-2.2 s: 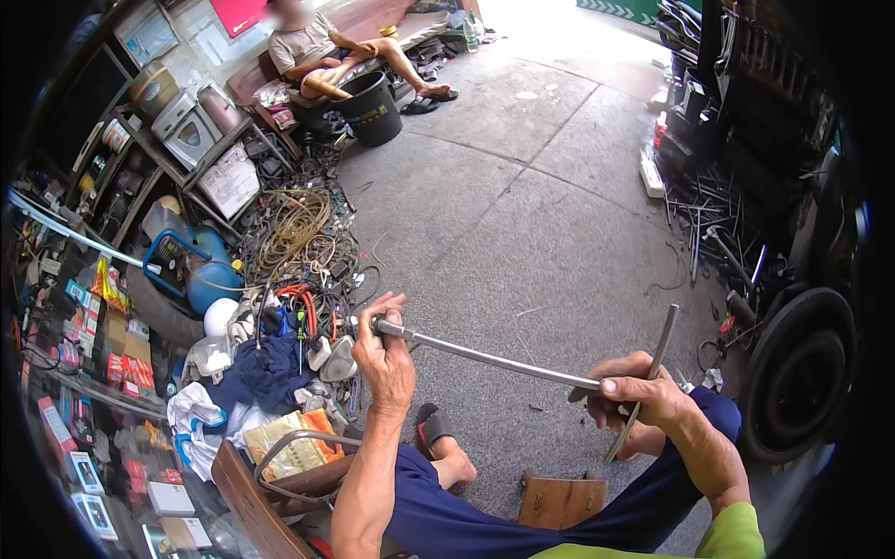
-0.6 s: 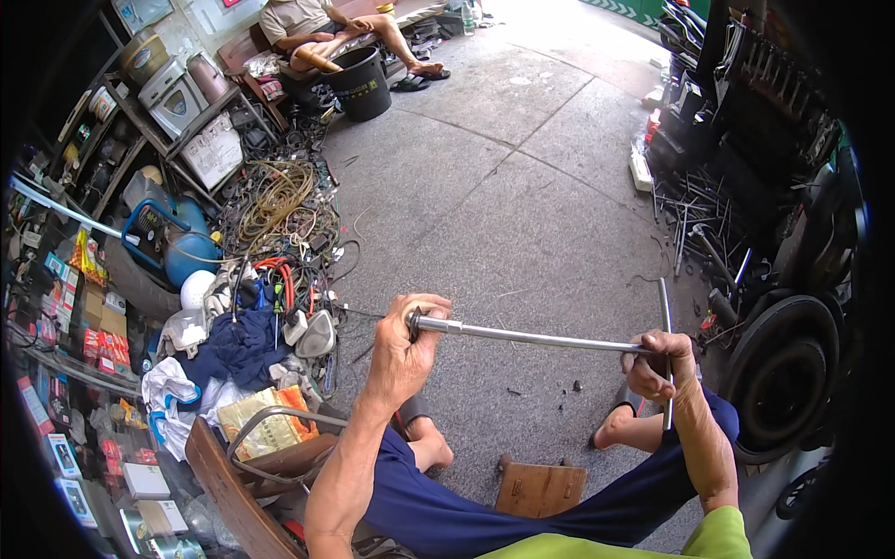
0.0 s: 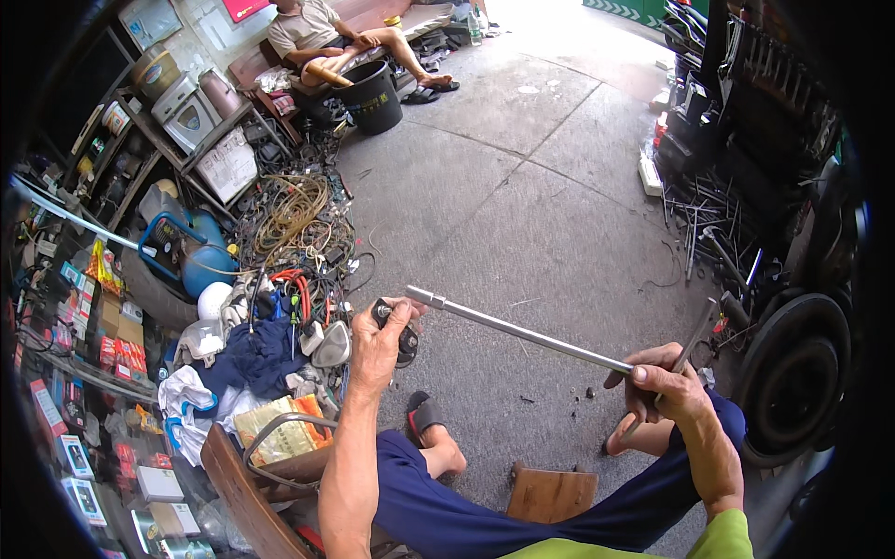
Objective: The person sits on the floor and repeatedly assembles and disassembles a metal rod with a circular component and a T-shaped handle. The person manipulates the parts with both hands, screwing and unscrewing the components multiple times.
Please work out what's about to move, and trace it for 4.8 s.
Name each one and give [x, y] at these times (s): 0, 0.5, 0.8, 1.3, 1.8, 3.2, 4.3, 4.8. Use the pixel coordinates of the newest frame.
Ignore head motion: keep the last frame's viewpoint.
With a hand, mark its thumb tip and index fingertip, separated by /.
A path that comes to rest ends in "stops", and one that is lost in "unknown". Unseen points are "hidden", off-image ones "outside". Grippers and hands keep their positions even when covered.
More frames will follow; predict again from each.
metal T-handle socket wrench: [545, 341] [537, 382] [534, 375] [528, 367] [529, 365] [534, 378] [591, 286] [622, 308]
round black horn with bracket: [399, 337] [399, 339] [400, 336] [387, 327] [396, 335] [408, 338] [481, 360] [543, 434]
small silver open-end spanner: hidden hidden hidden hidden hidden hidden [468, 394] [517, 447]
left hand: [406, 304]/[415, 312] [416, 321]/[423, 325] [412, 307]/[421, 312] [406, 307]/[411, 307] [418, 311]/[416, 309] [440, 318]/[436, 317] [486, 320]/[495, 327] [554, 396]/[565, 412]
right hand: [636, 369]/[615, 386] [609, 411]/[595, 404] [607, 404]/[591, 403] [623, 383]/[599, 404] [630, 371]/[608, 402] [615, 411]/[601, 412] [694, 257]/[699, 232] [636, 288]/[619, 268]

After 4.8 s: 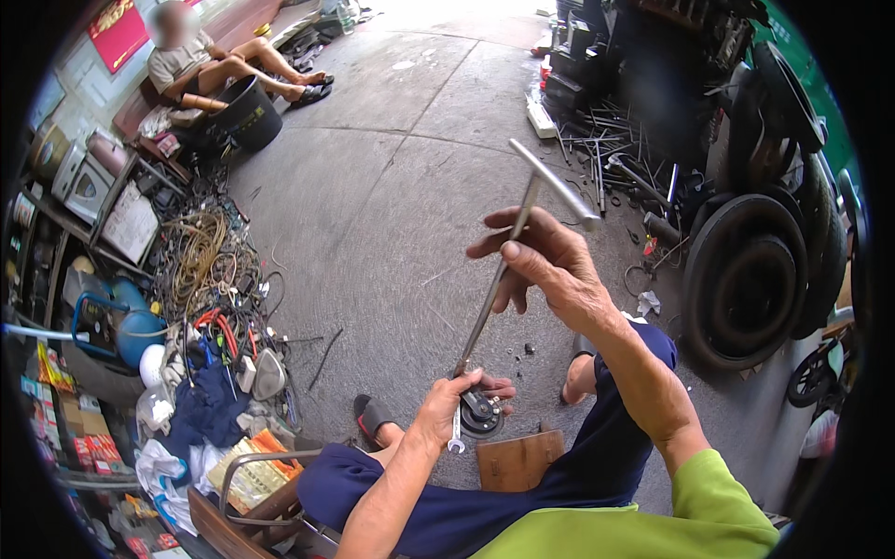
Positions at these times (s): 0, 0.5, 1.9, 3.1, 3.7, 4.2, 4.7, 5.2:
metal T-handle socket wrench: [503, 268] [498, 285] [523, 269] [544, 265] [512, 274] [516, 273] [512, 276] [508, 275]
round black horn with bracket: [478, 411] [491, 408] [498, 394] [478, 389] [438, 367] [423, 361] [411, 362] [404, 362]
small silver open-end spanner: [456, 430] [466, 424] [490, 419] [474, 424] hidden hidden hidden hidden
left hand: [477, 370]/[494, 382] [489, 364]/[507, 378] [487, 354]/[500, 363] [464, 345]/[476, 351] [429, 337]/[439, 339] [434, 338]/[438, 336] [424, 336]/[429, 334] [418, 335]/[425, 333]
right hand: [512, 243]/[490, 225] [487, 262]/[478, 250] [513, 243]/[513, 261] [536, 243]/[545, 253] [533, 239]/[537, 249] [536, 222]/[539, 252] [539, 233]/[538, 249] [538, 240]/[525, 248]

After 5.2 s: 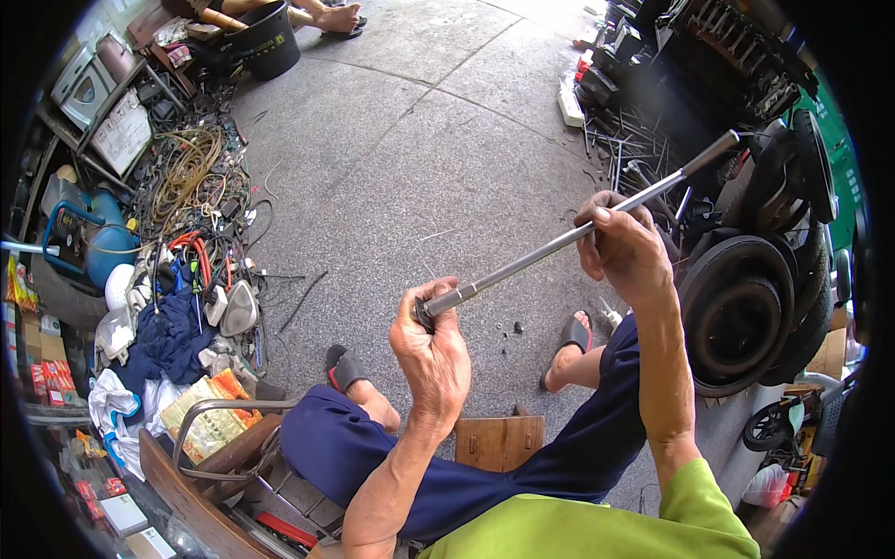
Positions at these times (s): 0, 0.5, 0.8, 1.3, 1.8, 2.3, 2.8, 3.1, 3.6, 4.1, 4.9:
metal T-handle socket wrench: [562, 242] [569, 245] [572, 247] [568, 240] [569, 244] [571, 243] [575, 241] [576, 244] [575, 255] [570, 242] [569, 247]
right hand: [603, 213]/[584, 218] [609, 204]/[593, 229] [605, 207]/[597, 237] [608, 215]/[591, 218] [599, 204]/[591, 230] [608, 213]/[588, 221] [606, 213]/[593, 229] [614, 219]/[592, 225] [597, 215]/[599, 254] [597, 230]/[590, 232] [601, 207]/[592, 237]

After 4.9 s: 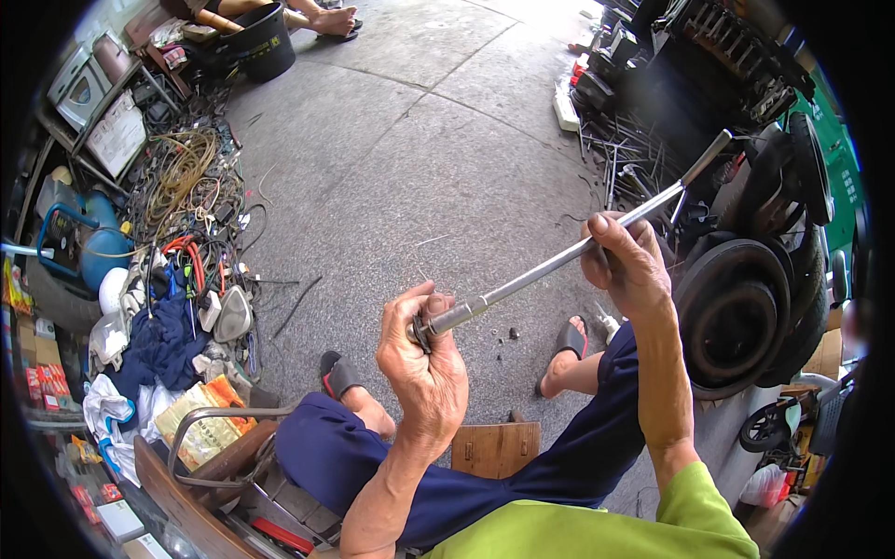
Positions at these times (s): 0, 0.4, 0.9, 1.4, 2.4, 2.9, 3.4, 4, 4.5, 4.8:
metal T-handle socket wrench: [566, 256] [566, 252] [573, 253] [576, 253] [582, 207] [505, 267] [497, 281] [508, 287] [510, 273] [509, 271]
round black horn with bracket: [422, 333] [418, 327] [426, 327] [423, 325] [478, 361] [494, 374] [480, 386] [480, 388] [494, 372] [495, 364]
left hand: [442, 303]/[438, 297] [442, 297]/[440, 296] [450, 297]/[450, 301] [453, 295]/[455, 303] [478, 305]/[495, 325] [512, 339]/[519, 332] [484, 350]/[500, 338] [496, 355]/[515, 338] [498, 336]/[508, 323] [497, 331]/[505, 324]
right hand: [599, 215]/[590, 245] [605, 228]/[584, 232] [601, 224]/[588, 241] [612, 239]/[592, 238] [565, 251]/[544, 248] [496, 300]/[485, 301] [488, 312]/[475, 319] [493, 329]/[483, 323] [490, 311]/[482, 312] [490, 304]/[480, 304]

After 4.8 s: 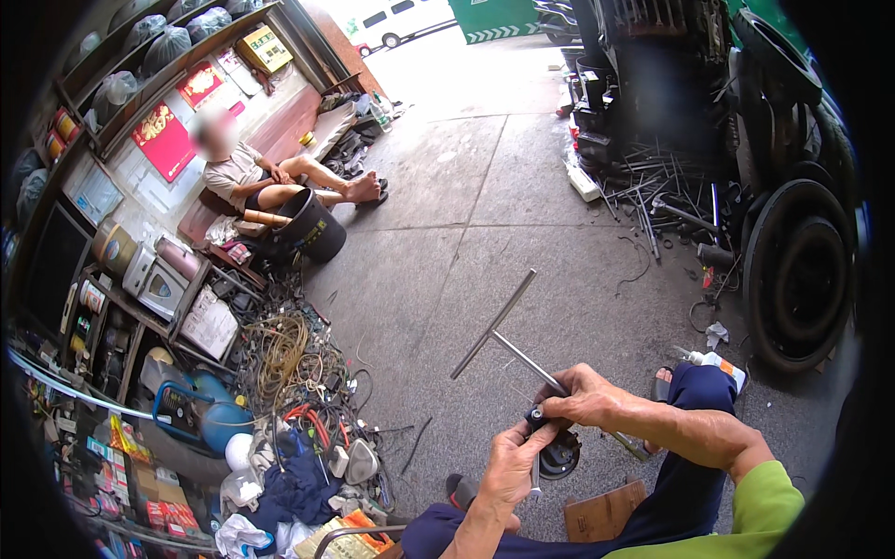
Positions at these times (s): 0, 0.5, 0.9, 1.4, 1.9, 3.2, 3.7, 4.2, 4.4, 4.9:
metal T-handle socket wrench: [548, 379] [541, 380] [548, 368] [535, 374] [525, 384] [565, 318] [550, 364] [538, 397] [522, 394] [514, 406]
round black horn with bracket: [557, 450] [550, 443] [535, 426] [508, 418] [506, 417] [524, 437] [531, 435] [542, 442] [534, 443] [514, 434]
small silver open-end spanner: [536, 477] hidden hidden hidden hidden [511, 456] [516, 460] stops
left hand: [551, 426]/[559, 418] [542, 420]/[551, 415] [534, 411]/[538, 411] [519, 408]/[514, 398] [516, 413]/[514, 400] [504, 413]/[517, 407] [519, 411]/[531, 407] [524, 419]/[535, 416] [518, 424]/[528, 420] [511, 420]/[516, 415]
right hand: [538, 409]/[536, 409] [533, 411]/[533, 410] [531, 403]/[532, 402] [518, 418]/[520, 410] [523, 407]/[524, 415] [555, 331]/[551, 356] [534, 371]/[538, 386] [537, 400]/[523, 390] [535, 411]/[513, 399] [528, 409]/[520, 386]

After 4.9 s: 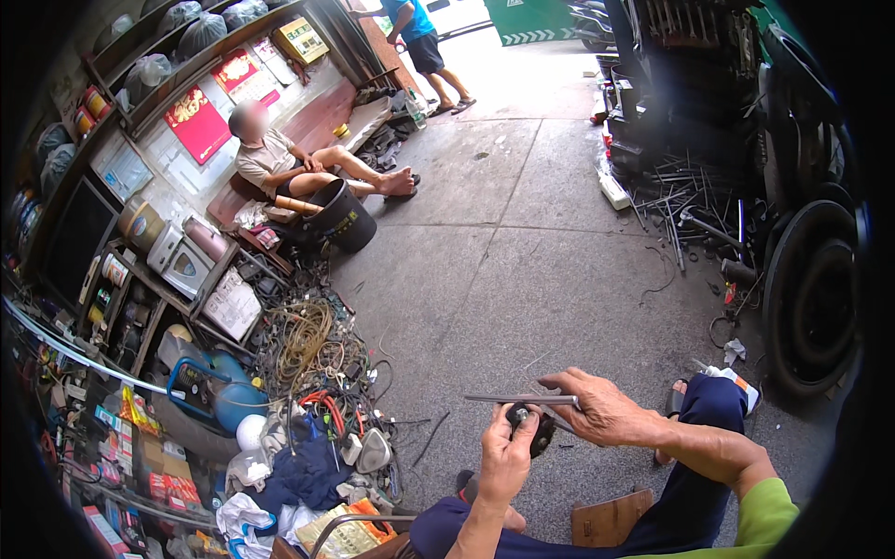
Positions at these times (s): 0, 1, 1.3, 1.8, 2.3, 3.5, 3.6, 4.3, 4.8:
metal T-handle socket wrench: [538, 401] [550, 391] [575, 422] [585, 423] [607, 382] [576, 405] stops
round black horn with bracket: [536, 429] [533, 423] [563, 440] [571, 443] [510, 412] [530, 421] [530, 421] [533, 424] [542, 420]
left hand: [535, 414]/[539, 410] [535, 413]/[537, 411] [568, 432]/[574, 425] [574, 433]/[581, 430] [522, 404]/[522, 398] [541, 420]/[539, 409] stops
right hand: [552, 405]/[546, 382] [586, 407]/[584, 390] [560, 392]/[547, 378] [554, 393]/[537, 407] [567, 370]/[574, 388] [541, 420]/[548, 417] [542, 418]/[549, 418] stops

